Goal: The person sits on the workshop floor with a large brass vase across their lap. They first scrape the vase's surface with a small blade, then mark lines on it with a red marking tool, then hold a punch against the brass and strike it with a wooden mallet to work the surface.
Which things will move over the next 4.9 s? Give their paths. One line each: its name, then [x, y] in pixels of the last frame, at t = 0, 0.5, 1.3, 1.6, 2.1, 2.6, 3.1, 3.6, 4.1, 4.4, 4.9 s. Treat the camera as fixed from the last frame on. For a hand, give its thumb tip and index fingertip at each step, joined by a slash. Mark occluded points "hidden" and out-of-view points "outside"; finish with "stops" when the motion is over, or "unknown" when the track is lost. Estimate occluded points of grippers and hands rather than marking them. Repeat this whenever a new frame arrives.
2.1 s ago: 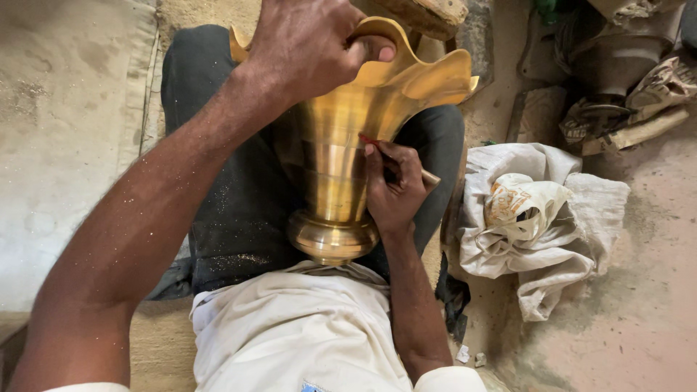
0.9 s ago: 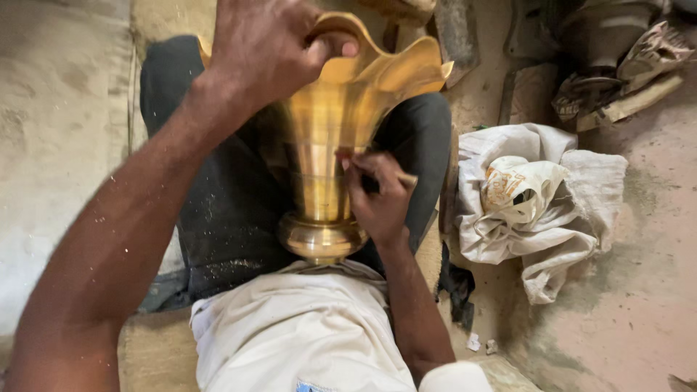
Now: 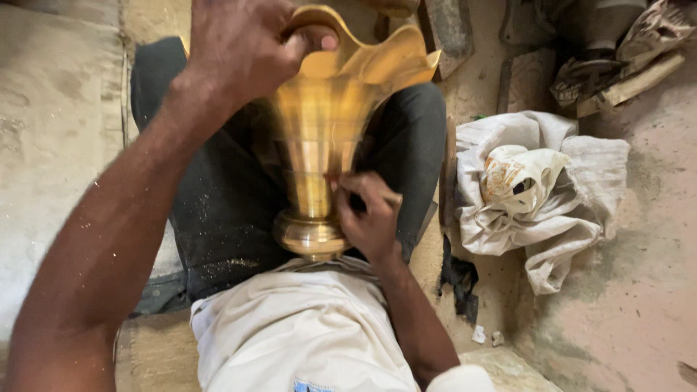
red-tipped marking tool: [365, 188] [361, 209] [391, 204] [397, 204] [371, 145] [375, 146] [375, 143] [372, 147] [366, 155] [363, 162] [359, 174]
left hand: [332, 39]/[321, 28] [325, 42]/[313, 26] [244, 77]/[235, 52] [343, 14]/[351, 21] [354, 29]/[367, 8] [364, 29]/[383, 5] [367, 33]/[388, 4] [358, 32]/[376, 12] [353, 37]/[369, 19] [355, 37]/[368, 8] [356, 41]/[365, 6]
right hand: [338, 183]/[340, 182] [335, 207]/[338, 206] [368, 201]/[377, 200] [375, 200]/[384, 197] [344, 140]/[352, 137] [348, 139]/[355, 135] [347, 139]/[353, 136] [343, 140]/[347, 137] [336, 149]/[342, 147] [333, 157]/[337, 157] [334, 171]/[338, 169]

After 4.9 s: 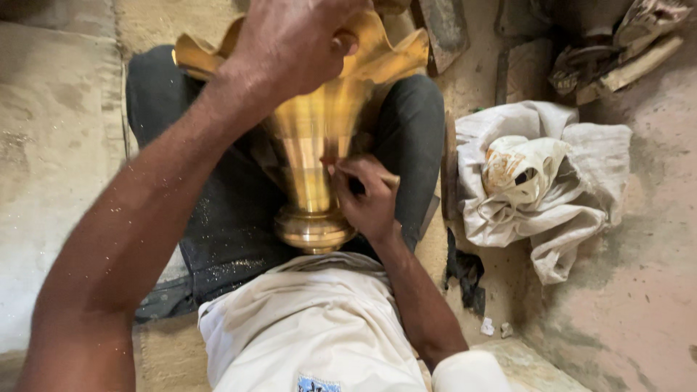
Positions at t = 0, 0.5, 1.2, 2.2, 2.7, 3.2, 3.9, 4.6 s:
red-tipped marking tool: [360, 171] [360, 186] [358, 212] [394, 194] [369, 144] [375, 139] [371, 140] [365, 152]
left hand: [351, 38]/[359, 3] [345, 36]/[351, 8] [354, 38]/outside [345, 30]/[340, 48] [367, 33]/[365, 39] [372, 35]/[377, 35] [373, 46]/[374, 39] [370, 49]/[369, 40]
right hand: [335, 169]/[339, 167] [334, 182]/[338, 180] [332, 209]/[335, 209] [374, 190]/[382, 188] [342, 134]/[349, 130] [347, 133]/[352, 129] [341, 135]/[347, 132] [337, 149]/[342, 147]

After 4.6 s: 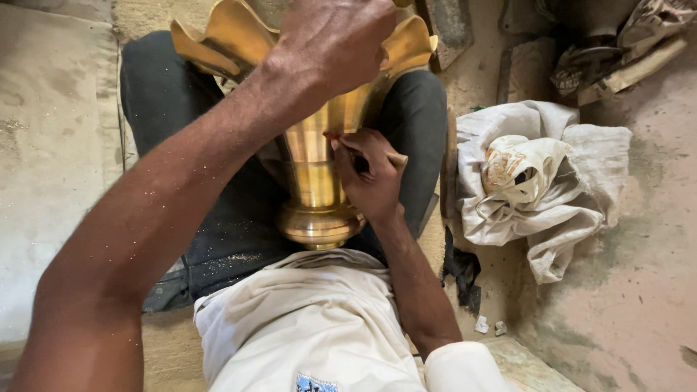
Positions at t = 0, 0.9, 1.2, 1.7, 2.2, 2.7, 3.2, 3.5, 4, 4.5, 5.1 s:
large brass vase with wavy rim: [317, 119] [314, 119] [315, 118] [313, 118] [312, 117] [310, 89] [308, 119] [318, 130] stops
red-tipped marking tool: [366, 147] [363, 178] [361, 187] [358, 191] [364, 201] [370, 198] [375, 196] [378, 194] [398, 198] [372, 175] [368, 169]
left hand: [373, 42]/[373, 33] [373, 42]/[366, 32] [376, 47]/[368, 30] [379, 49]/[372, 32] [370, 45]/[368, 28] [371, 4]/outside [364, 37]/[370, 31] [376, 29]/[380, 36] [169, 9]/outside [214, 47]/[183, 24] [222, 41]/[181, 22]
right hand: [338, 144]/[343, 142] [335, 172]/[340, 170] [333, 178]/[338, 176] [331, 187]/[334, 185] [338, 197]/[346, 190] [350, 156]/[349, 166] [347, 174]/[350, 187] [357, 190]/[367, 191] [372, 199]/[378, 191] [344, 174]/[346, 168] [344, 165]/[342, 157]

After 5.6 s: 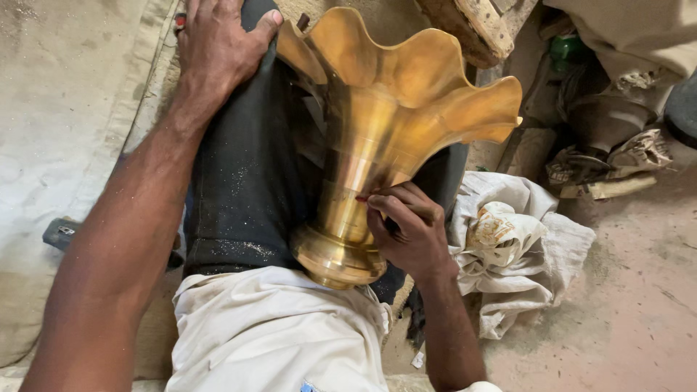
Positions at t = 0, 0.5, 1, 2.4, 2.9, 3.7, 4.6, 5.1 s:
red-tipped marking tool: [393, 208] [396, 211] [393, 225] [380, 229] [371, 220] [375, 218] [377, 231] [372, 238]
left hand: [282, 19]/outside [276, 17]/outside [264, 17]/outside [214, 26]/outside outside outside outside/[264, 12] outside/[276, 15]
right hand: [370, 205]/[371, 197] [373, 214]/[373, 207] [366, 220]/[371, 217] [367, 221]/[371, 217] [354, 206]/[361, 207] [358, 204]/[363, 207] [356, 216]/[362, 220] [347, 224]/[353, 227]

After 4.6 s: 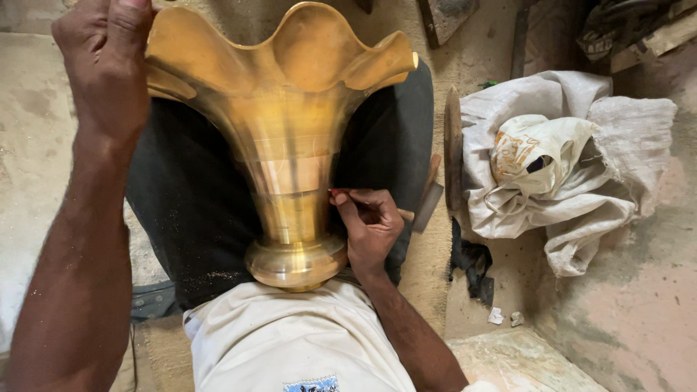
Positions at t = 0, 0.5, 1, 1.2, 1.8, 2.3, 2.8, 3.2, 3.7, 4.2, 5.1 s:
large brass vase with wavy rim: [290, 144] [290, 143] [290, 144] [290, 144] [289, 146] [287, 146] [278, 130] [285, 132] [286, 142] [310, 117] [307, 116]
red-tipped marking tool: [371, 204] [368, 212] [365, 217] [364, 220] [357, 238] [353, 248] [360, 217] [380, 202] [341, 201] [355, 171] [352, 168]
left hand: outside/[143, 53] outside/[158, 47] outside/[141, 57] outside/[146, 55] outside/[161, 41] outside [396, 33]/[389, 14] [324, 24]/[295, 32] [244, 51]/[213, 66] [290, 18]/[271, 9] [295, 18]/[256, 34]
right hand: [343, 196]/[351, 199] [337, 208]/[344, 208] [334, 212]/[342, 213] [332, 215]/[339, 214] [322, 231]/[327, 234] [317, 238]/[319, 239] [328, 214]/[337, 212] [351, 200]/[360, 198] [309, 194]/[307, 191] [334, 168]/[331, 163] [332, 171]/[325, 168]

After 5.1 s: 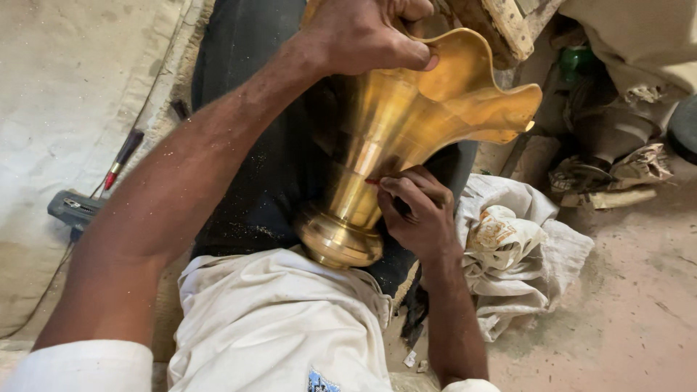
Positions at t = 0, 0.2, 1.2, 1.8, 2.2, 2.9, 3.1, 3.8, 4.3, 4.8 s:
large brass vase with wavy rim: [381, 131] [376, 130] [369, 138] [363, 139] [373, 137] [350, 130] [348, 129] [351, 134] [353, 134] [358, 136]
red-tipped marking tool: [405, 192] [406, 193] [395, 221] [384, 234] [390, 225] [385, 203] [386, 204] [384, 209] [379, 218] [370, 224]
left hand: [431, 59]/[393, 49] [424, 58]/[388, 49] [389, 57]/[378, 46] [360, 53]/[364, 45] [364, 38]/[352, 27] [323, 11]/outside [321, 9]/outside [314, 12]/[303, 13] [318, 12]/[316, 10] [327, 14]/[335, 14]
right hand: [380, 186]/[385, 181] [379, 191]/[385, 185] [367, 210]/[375, 212] [353, 227]/[363, 227] [368, 212]/[379, 214] [372, 190]/[376, 192] [372, 189]/[376, 191] [369, 193]/[374, 200] [360, 200]/[368, 207] [348, 207]/[355, 212]

